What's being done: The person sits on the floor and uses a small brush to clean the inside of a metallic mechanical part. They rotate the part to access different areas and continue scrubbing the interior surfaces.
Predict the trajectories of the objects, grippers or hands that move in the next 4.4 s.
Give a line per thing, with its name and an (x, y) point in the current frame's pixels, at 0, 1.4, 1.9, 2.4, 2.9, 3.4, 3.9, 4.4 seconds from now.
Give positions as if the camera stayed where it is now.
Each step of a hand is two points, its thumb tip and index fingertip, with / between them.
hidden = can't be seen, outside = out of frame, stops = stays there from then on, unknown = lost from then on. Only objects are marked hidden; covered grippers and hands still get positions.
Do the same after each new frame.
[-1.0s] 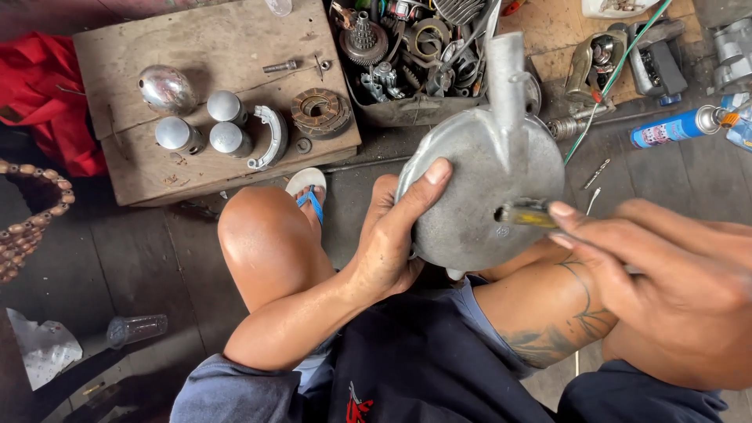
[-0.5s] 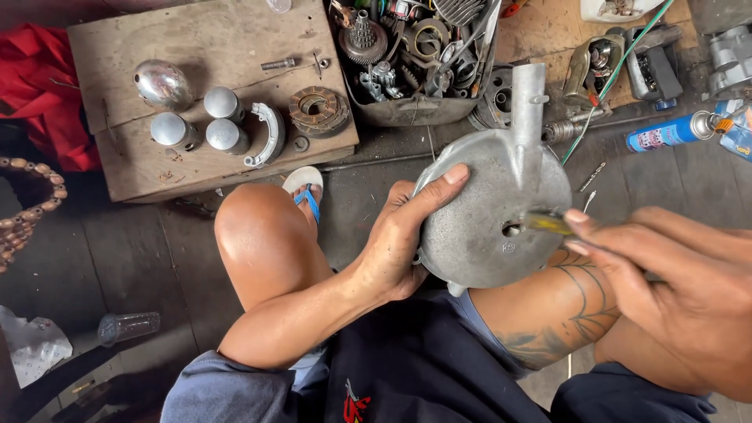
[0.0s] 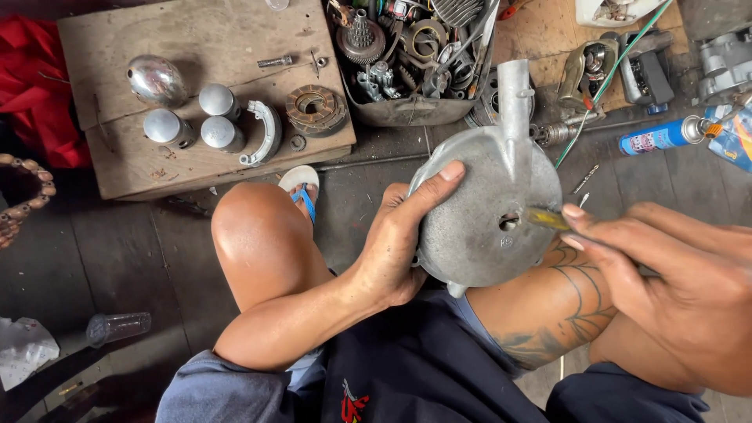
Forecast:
round silver metal cover with tube: (486, 202) (461, 187) (463, 186) (456, 177) (451, 174) (455, 177) (454, 172) (460, 179)
small yellow and black brush: (556, 221) (537, 207) (530, 205) (532, 193) (525, 207) (520, 220) (526, 204) (525, 220)
left hand: (456, 167)/(470, 199) (427, 154)/(443, 195) (422, 156)/(447, 192) (413, 155)/(433, 190) (410, 156)/(421, 202) (411, 153)/(419, 206) (411, 150)/(420, 195) (417, 153)/(429, 206)
right hand: (576, 224)/(567, 227) (555, 208)/(557, 214) (549, 199)/(549, 219) (541, 203)/(547, 210) (541, 216)/(549, 223) (537, 228)/(539, 227) (537, 217)/(543, 227) (540, 225)/(544, 225)

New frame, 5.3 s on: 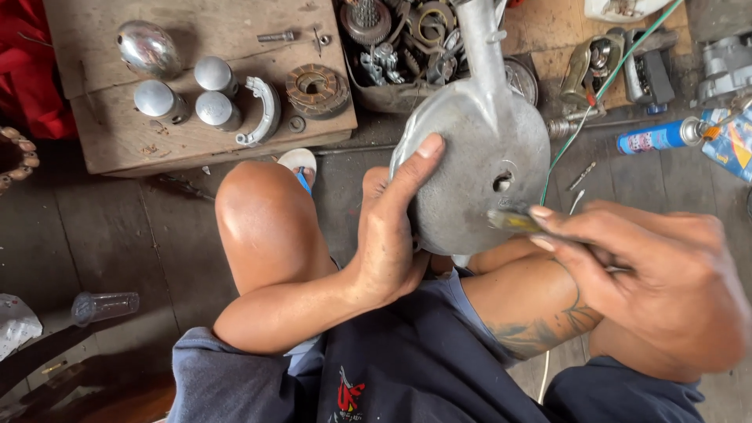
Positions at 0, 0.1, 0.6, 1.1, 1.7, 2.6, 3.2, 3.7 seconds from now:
round silver metal cover with tube: (475, 162) (468, 162) (453, 152) (460, 163) (457, 177) (466, 183) (483, 196) (487, 198)
small yellow and black brush: (530, 224) (527, 215) (516, 208) (514, 208) (519, 221) (523, 230) (548, 239) (569, 238)
left hand: (435, 144)/(434, 203) (425, 144)/(434, 187) (415, 156)/(412, 213) (422, 156)/(407, 227) (426, 160)/(431, 232) (427, 159)/(448, 215) (447, 165)/(471, 202) (453, 168)/(466, 210)
right hand: (542, 232)/(554, 239) (536, 216)/(544, 222) (521, 214)/(539, 222) (529, 217)/(533, 222) (528, 219)/(536, 231) (540, 237)/(544, 236) (582, 244)/(551, 236) (593, 248)/(566, 236)

